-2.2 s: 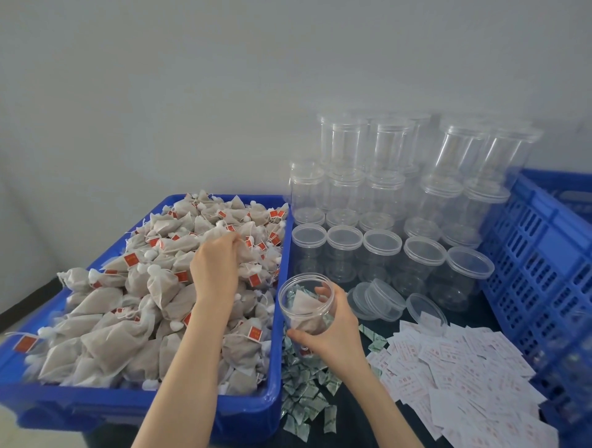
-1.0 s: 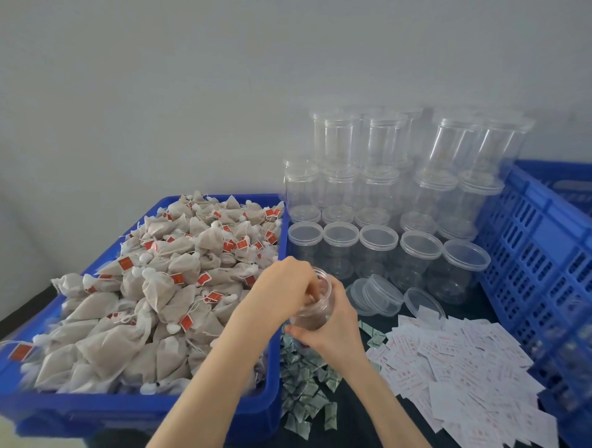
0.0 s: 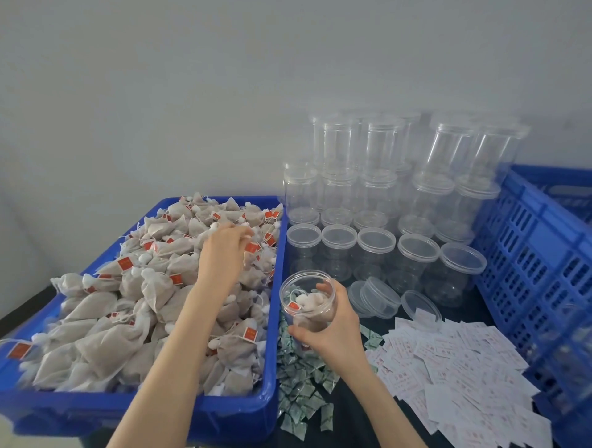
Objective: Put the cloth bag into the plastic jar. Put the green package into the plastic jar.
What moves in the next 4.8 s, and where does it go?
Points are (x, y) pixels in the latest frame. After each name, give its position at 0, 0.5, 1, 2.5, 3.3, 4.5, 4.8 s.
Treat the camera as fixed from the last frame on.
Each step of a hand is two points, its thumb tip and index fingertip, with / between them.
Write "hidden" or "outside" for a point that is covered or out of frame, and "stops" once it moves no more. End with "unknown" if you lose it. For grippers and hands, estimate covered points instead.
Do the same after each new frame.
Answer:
clear plastic jar: (308, 306) (312, 302) (339, 312) (407, 325) (408, 330) (478, 316) (490, 316)
white cloth bag with red tag: (236, 238) (314, 287) (342, 304) (411, 317) (413, 324) (483, 306) (495, 307)
small green packet: hidden hidden hidden hidden (391, 295) (462, 303) (472, 304)
left hand: (246, 235)/(250, 228) (316, 268)/(325, 266) (339, 306)/(354, 305) (313, 309)/(322, 305) (405, 299)/(411, 296) (434, 354)/(438, 348) (435, 349)/(438, 351)
right hand: (285, 334)/(314, 283) (287, 328)/(317, 277) (305, 331)/(340, 282) (376, 344)/(413, 301) (378, 350)/(413, 307) (441, 331)/(494, 293) (449, 332)/(506, 297)

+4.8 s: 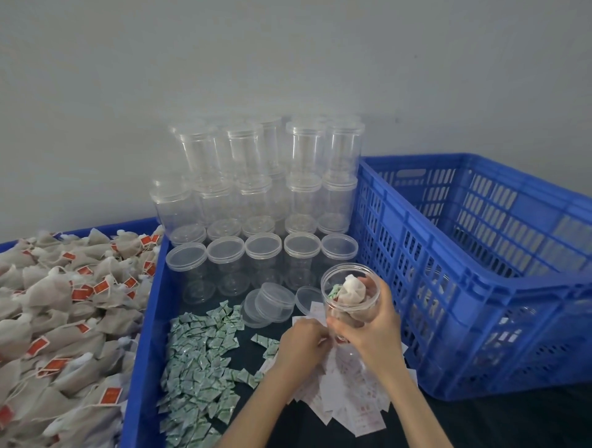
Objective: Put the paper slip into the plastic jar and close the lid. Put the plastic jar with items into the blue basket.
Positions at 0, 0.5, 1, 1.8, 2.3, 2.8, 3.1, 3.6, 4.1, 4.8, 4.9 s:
clear plastic jar: (350, 299) (364, 297) (344, 304) (329, 308) (314, 300) (325, 287) (366, 236) (502, 177) (535, 247) hidden hidden
white cloth bag with red tag: (352, 290) (368, 288) (347, 294) (331, 298) (316, 290) (323, 266) (371, 207) (517, 152) hidden hidden hidden
small green packet: (335, 292) (350, 289) (330, 297) (313, 301) hidden hidden hidden hidden hidden hidden hidden
white printed paper slip: hidden (326, 329) (319, 258) (334, 297) (348, 279) (365, 257) (376, 243) (514, 179) (537, 253) hidden hidden
left hand: (325, 339)/(329, 339) (334, 341)/(332, 349) (304, 263)/(313, 251) (308, 286)/(332, 289) (329, 320)/(301, 251) (335, 293)/(305, 230) (325, 259)/(327, 235) (362, 275)/(382, 271) (365, 279)/(385, 278) (351, 274)/(369, 273) (348, 273)/(364, 272)
right hand: (323, 323)/(356, 279) (337, 317)/(371, 278) (315, 331)/(350, 280) (300, 338)/(330, 282) (307, 317)/(327, 256) (299, 281)/(314, 242) (347, 207)/(361, 169) (511, 128)/(512, 114) (518, 222)/(544, 216) unknown

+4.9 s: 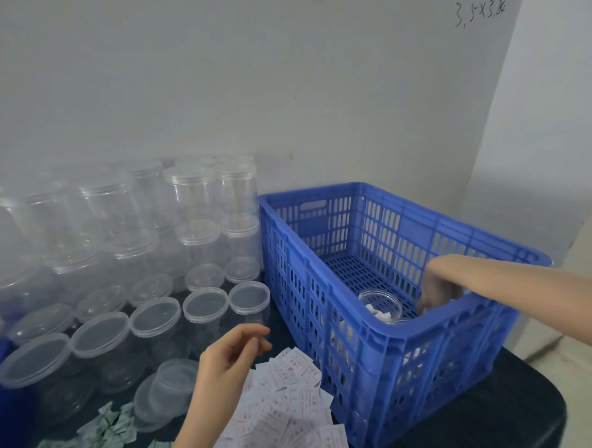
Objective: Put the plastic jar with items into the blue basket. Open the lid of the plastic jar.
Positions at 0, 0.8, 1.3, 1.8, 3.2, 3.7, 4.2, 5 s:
clear plastic jar: (250, 309) (250, 309) (250, 309) (253, 316) (123, 395) (106, 406) (118, 408) (118, 424)
translucent round jar lid: (249, 297) (249, 297) (249, 297) (255, 297) (115, 367) (98, 379) (110, 381) (108, 401)
left hand: (252, 341)/(268, 337) (197, 348)/(213, 342) (153, 372)/(168, 366) (130, 391)/(147, 384) (143, 360)/(106, 335) (127, 385)/(97, 336) (134, 392)/(84, 333) (148, 397)/(120, 340)

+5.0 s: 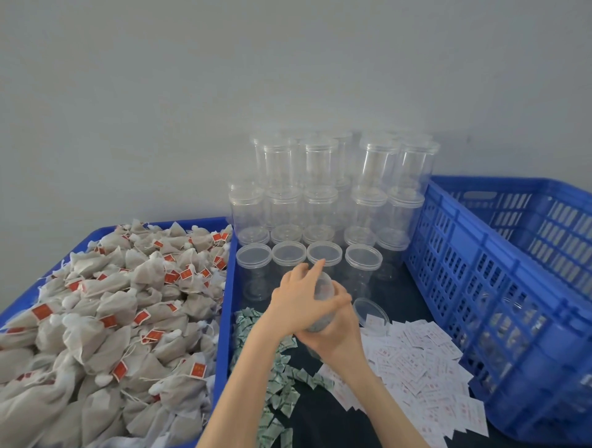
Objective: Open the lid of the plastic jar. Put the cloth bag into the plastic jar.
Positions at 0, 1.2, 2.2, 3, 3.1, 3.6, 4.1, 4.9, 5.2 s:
clear plastic jar: (317, 307) (325, 305) (400, 309) (389, 318) (387, 319) (352, 313) (284, 320) (255, 325) (245, 320)
translucent round jar lid: (315, 289) (322, 288) (341, 288) (340, 303) stops
white cloth bag with red tag: hidden hidden hidden hidden hidden hidden hidden (167, 243) (224, 259)
left hand: (347, 294)/(324, 254) (342, 303)/(307, 252) (359, 297)/(336, 274) (347, 305)/(343, 294) (346, 306)/(342, 292) (313, 290)/(314, 269) (196, 273)/(191, 256) (155, 236)/(160, 221) (223, 248)/(223, 228)
right hand: (290, 328)/(317, 283) (303, 328)/(331, 285) (372, 314)/(418, 284) (363, 327)/(401, 293) (361, 327)/(398, 292) (322, 330)/(359, 284) (261, 352)/(289, 295) (235, 359)/(261, 296) (224, 353)/(250, 292)

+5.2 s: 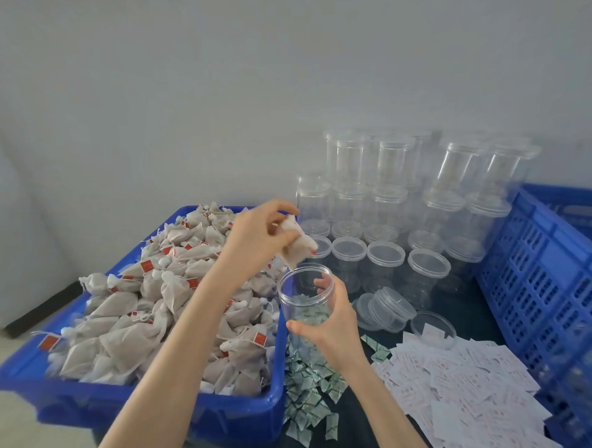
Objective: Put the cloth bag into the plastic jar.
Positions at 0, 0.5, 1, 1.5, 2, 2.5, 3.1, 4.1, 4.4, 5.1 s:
white cloth bag with red tag: (296, 242) (299, 317) (298, 317) (302, 319) (299, 320) hidden hidden hidden hidden hidden
white cloth bag with red tag: hidden hidden hidden (258, 318) (280, 237) (314, 305) (315, 306) hidden hidden hidden
white cloth bag with red tag: hidden hidden hidden hidden hidden hidden hidden (309, 276) (313, 300) (310, 302)
left hand: (296, 232)/(299, 213) (276, 271)/(281, 265) (272, 332)/(269, 333) (259, 327)/(262, 324) (278, 224)/(284, 223) (296, 258)/(309, 259) (228, 283)/(233, 271) (311, 263)/(315, 257) (262, 251)/(270, 243) (209, 272)/(217, 267)

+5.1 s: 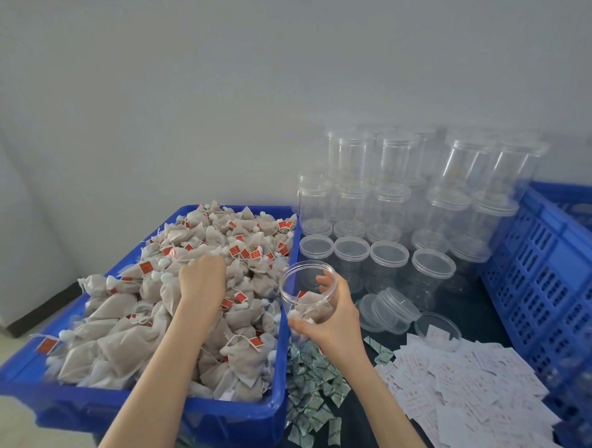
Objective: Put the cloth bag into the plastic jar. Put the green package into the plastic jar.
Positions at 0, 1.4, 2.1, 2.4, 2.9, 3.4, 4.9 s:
clear plastic jar: (309, 298) (321, 297) (324, 300) (319, 303) (338, 304) (391, 317) (388, 373)
white cloth bag with red tag: (215, 257) (323, 298) (327, 301) (322, 305) hidden hidden hidden
white cloth bag with red tag: hidden hidden (271, 277) (310, 248) (341, 302) (393, 320) (391, 380)
left hand: (209, 273)/(217, 268) (268, 298)/(269, 294) (272, 266)/(274, 268) (302, 236)/(310, 225) (336, 296)/(344, 299) (374, 276)/(385, 275) (386, 349)/(387, 350)
right hand: (287, 322)/(317, 275) (297, 324)/(329, 273) (300, 329)/(332, 274) (296, 330)/(328, 277) (309, 332)/(340, 279) (358, 341)/(396, 295) (350, 395)/(389, 348)

